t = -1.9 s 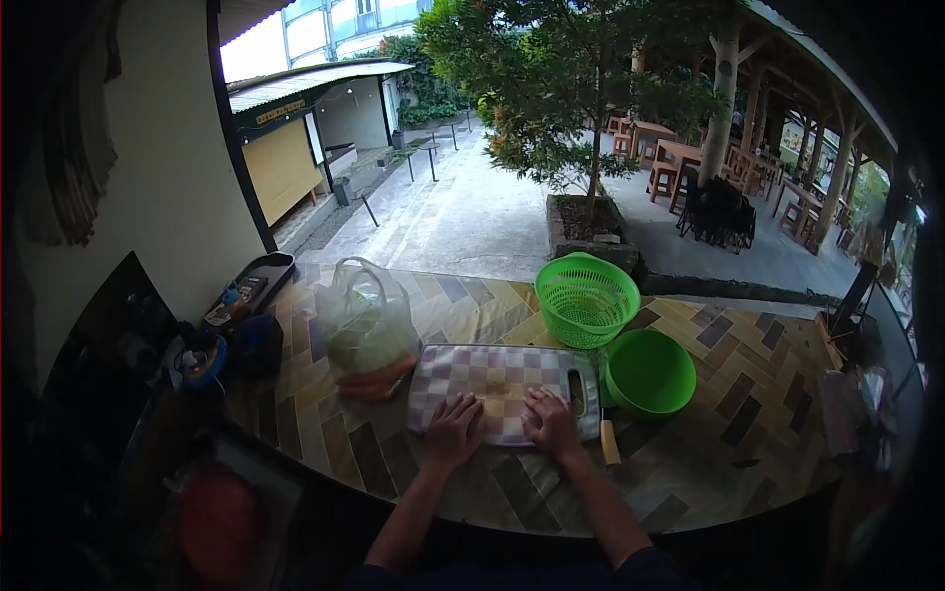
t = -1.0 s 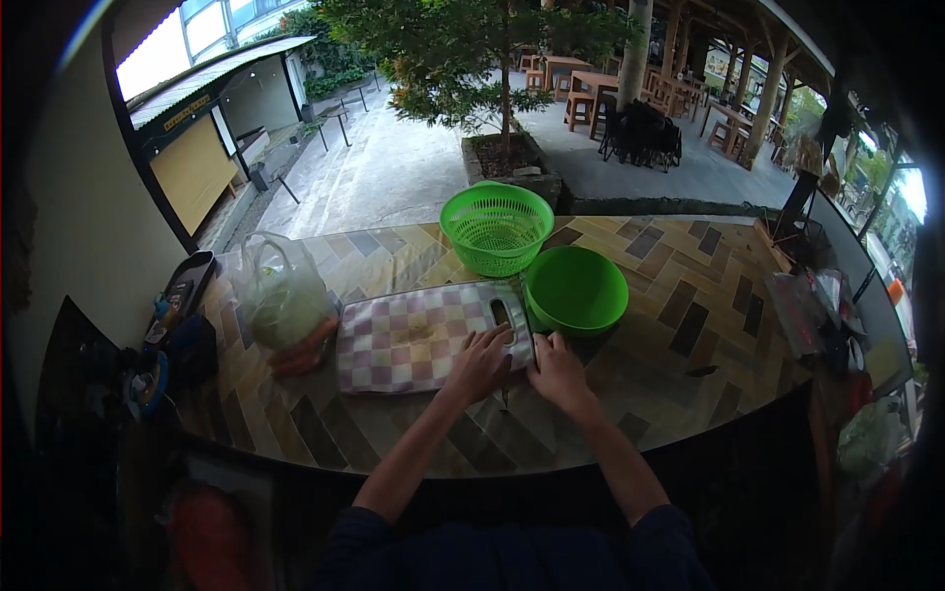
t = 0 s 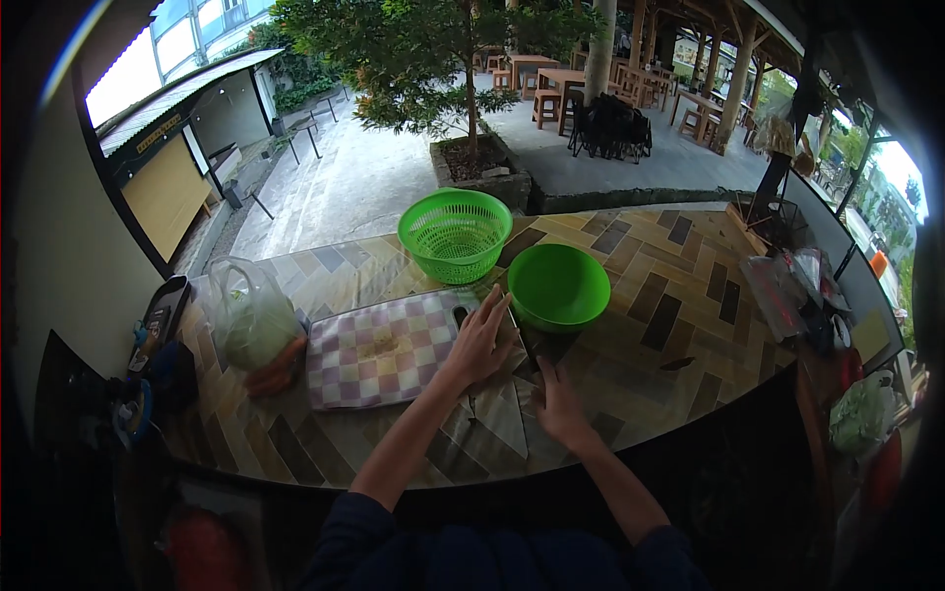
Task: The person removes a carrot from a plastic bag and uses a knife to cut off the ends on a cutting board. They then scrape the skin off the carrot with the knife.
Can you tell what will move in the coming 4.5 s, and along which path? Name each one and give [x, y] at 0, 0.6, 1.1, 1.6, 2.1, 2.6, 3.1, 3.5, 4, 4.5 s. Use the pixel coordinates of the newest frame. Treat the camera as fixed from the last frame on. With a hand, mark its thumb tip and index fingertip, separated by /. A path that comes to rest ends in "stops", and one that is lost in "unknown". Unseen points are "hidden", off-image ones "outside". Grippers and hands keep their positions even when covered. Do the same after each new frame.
kitchen knife with wooden handle: [526, 347] [433, 315] [423, 312] [435, 321] stops
left hand: [512, 333]/[507, 297] [410, 376]/[393, 349] [400, 385]/[383, 355] [253, 379]/[234, 354] [220, 365]/[209, 342] [255, 372]/[249, 359] [278, 397]/[255, 373] [264, 408]/[257, 392] [268, 414]/[258, 402] [268, 418]/[256, 403]
right hand: [535, 393]/[542, 359] [452, 346]/[449, 321] [435, 353]/[432, 325] [245, 350]/[229, 313] [257, 363]/[258, 352] [237, 347]/[234, 341] [291, 378]/[288, 363] [283, 402]/[281, 392] [272, 386]/[284, 382] [263, 379]/[261, 379]

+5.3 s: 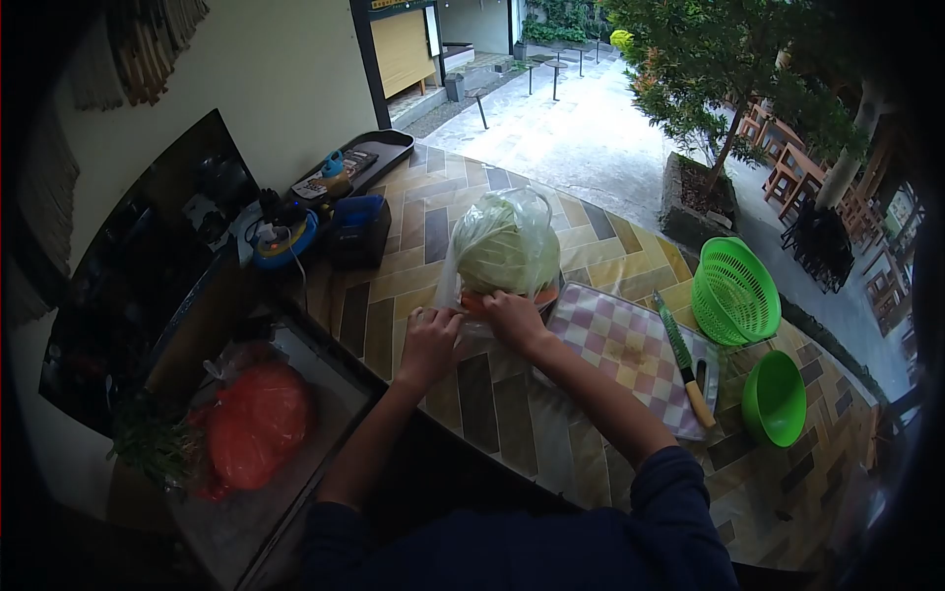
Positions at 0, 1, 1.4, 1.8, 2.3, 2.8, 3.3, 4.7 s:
kitchen knife with wooden handle: [682, 359] [682, 359] [682, 359] [682, 359] [682, 359] [680, 350] [673, 344] [647, 284]
forked orange carrot: [477, 301] [493, 278] [461, 281] [479, 256] [585, 275] [646, 329] [654, 340] [636, 309]
left hand: [463, 344]/[460, 321] [478, 340]/[475, 315] [470, 324]/[464, 308] [482, 294]/[472, 272] [559, 284]/[561, 272] [639, 305]/[646, 306] [644, 324]/[646, 319] [638, 311]/[642, 300]
right hand: [492, 312]/[490, 310] [497, 279]/[498, 272] [464, 284]/[468, 275] [483, 244]/[488, 244] [606, 280]/[607, 270] [677, 372]/[692, 348] [678, 379]/[690, 358] [666, 338]/[660, 311]

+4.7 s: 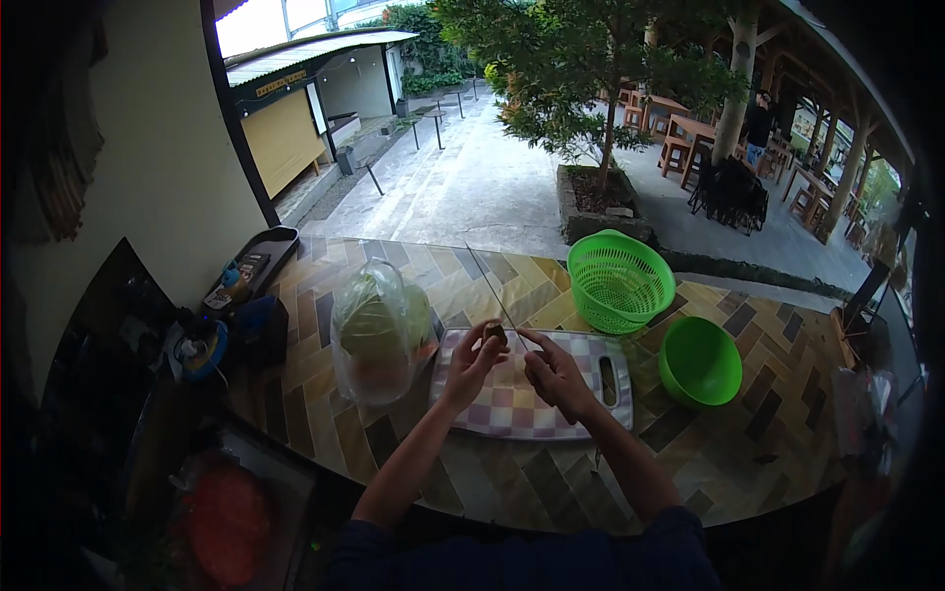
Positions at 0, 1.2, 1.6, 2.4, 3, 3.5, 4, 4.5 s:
kitchen knife with wooden handle: [503, 310] [524, 370] [539, 372] [539, 379] [537, 377] [528, 379] [519, 360] [535, 369]
forked orange carrot: [495, 337] [487, 362] [509, 372] [511, 359] stops
left hand: [494, 339]/[499, 327] [498, 371]/[487, 357] [515, 374]/[511, 367] [516, 365]/[513, 354] stops
right hand: [526, 355]/[518, 331] [530, 391]/[533, 370] [546, 399]/[546, 368] [547, 406]/[549, 371] [544, 405]/[547, 372] [531, 407]/[537, 370] [521, 415]/[529, 374] [541, 401]/[549, 364]

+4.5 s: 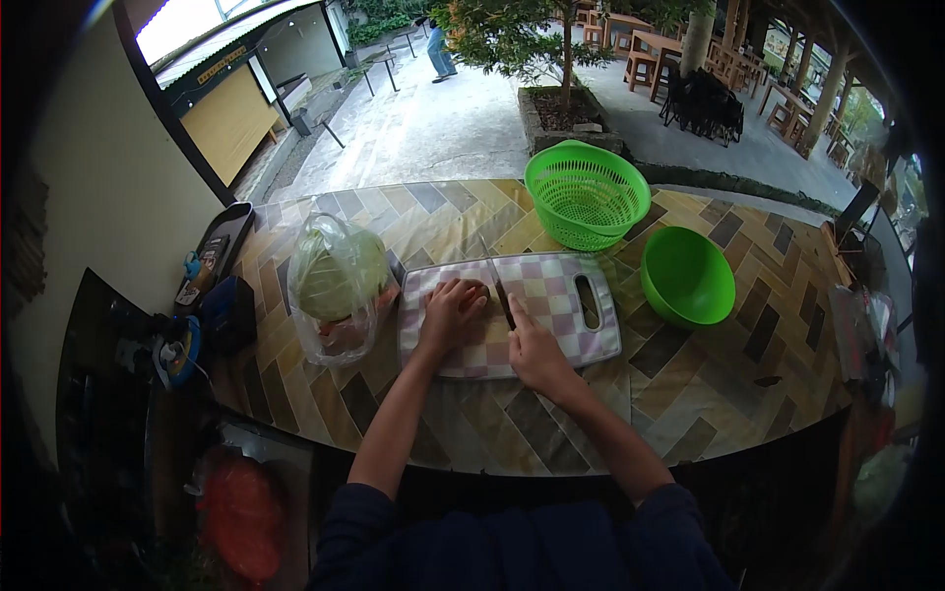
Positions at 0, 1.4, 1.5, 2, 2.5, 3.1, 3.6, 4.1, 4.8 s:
kitchen knife with wooden handle: [503, 300] [487, 292] stops
right hand: [513, 336]/[516, 293] [499, 341]/[502, 298] stops

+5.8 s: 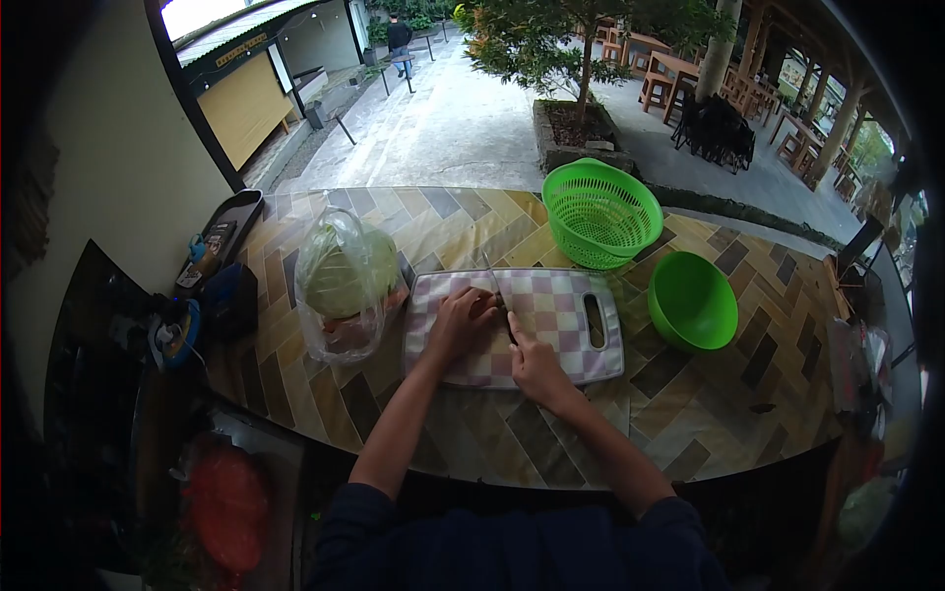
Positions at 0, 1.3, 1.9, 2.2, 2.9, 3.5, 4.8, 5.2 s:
kitchen knife with wooden handle: [501, 301] [505, 322] [518, 314] [556, 307] [520, 289] [543, 315] [520, 298] [476, 324]
forked orange carrot: [486, 304] [483, 303] [485, 301] [491, 299] [487, 296] [485, 283] [454, 292] [472, 285]
small carrot end piece: hidden [505, 303] [519, 294] [556, 284] stops
left hand: [493, 311]/[488, 297] [490, 311]/[485, 294] [490, 312]/[488, 293] [496, 312]/[495, 288] [496, 309]/[489, 281] [470, 298]/[487, 295] [447, 307]/[466, 300] [448, 305]/[472, 296]
right hand: [511, 347]/[512, 309] [514, 369]/[516, 329] [539, 370]/[533, 331] [566, 358]/[566, 322] [503, 321]/[514, 285] [482, 328]/[481, 296] [524, 325]/[532, 291] [505, 357]/[512, 291]

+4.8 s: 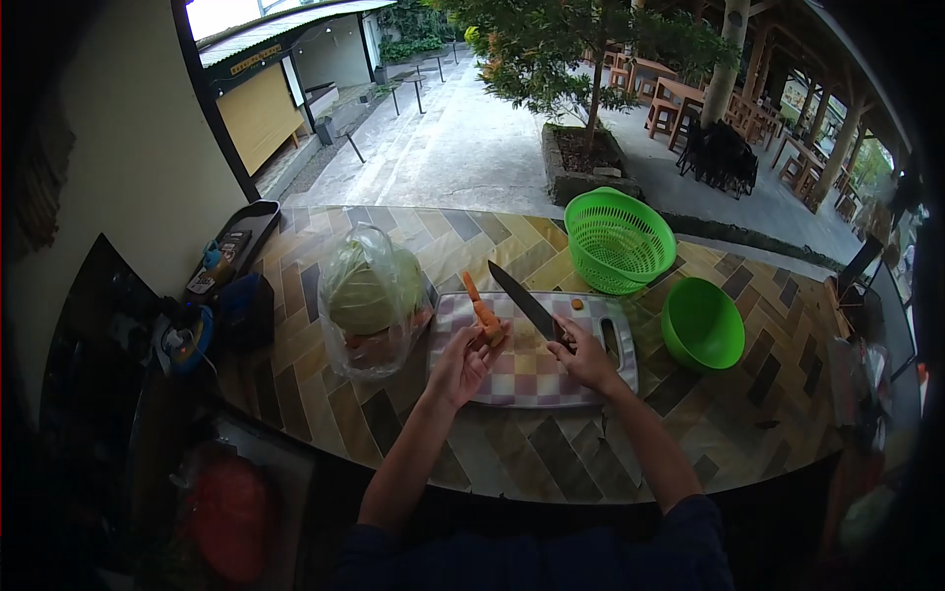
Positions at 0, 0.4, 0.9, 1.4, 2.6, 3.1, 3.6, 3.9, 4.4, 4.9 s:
kitchen knife with wooden handle: [543, 321] [509, 344] [508, 356] [498, 359] [505, 364] [505, 363] [515, 362] stops
forked orange carrot: [484, 313] [503, 306] [508, 313] [506, 318] [516, 323] [513, 322] [516, 322] stops
left hand: [477, 327]/[494, 320] [480, 325]/[503, 317] [488, 335]/[512, 323] [490, 341]/[510, 331] [496, 348]/[509, 322] [497, 344]/[509, 322] [502, 348]/[509, 324] [503, 349]/[507, 326] [502, 350]/[510, 330] [506, 355]/[511, 333]
right hand: [547, 346]/[555, 314] [537, 375]/[544, 313] [541, 385]/[532, 335] [533, 389]/[523, 338] [543, 395]/[535, 343] [542, 393]/[532, 344] [547, 392]/[537, 344] [549, 392]/[538, 344] [546, 393]/[539, 347] [548, 397]/[541, 352]

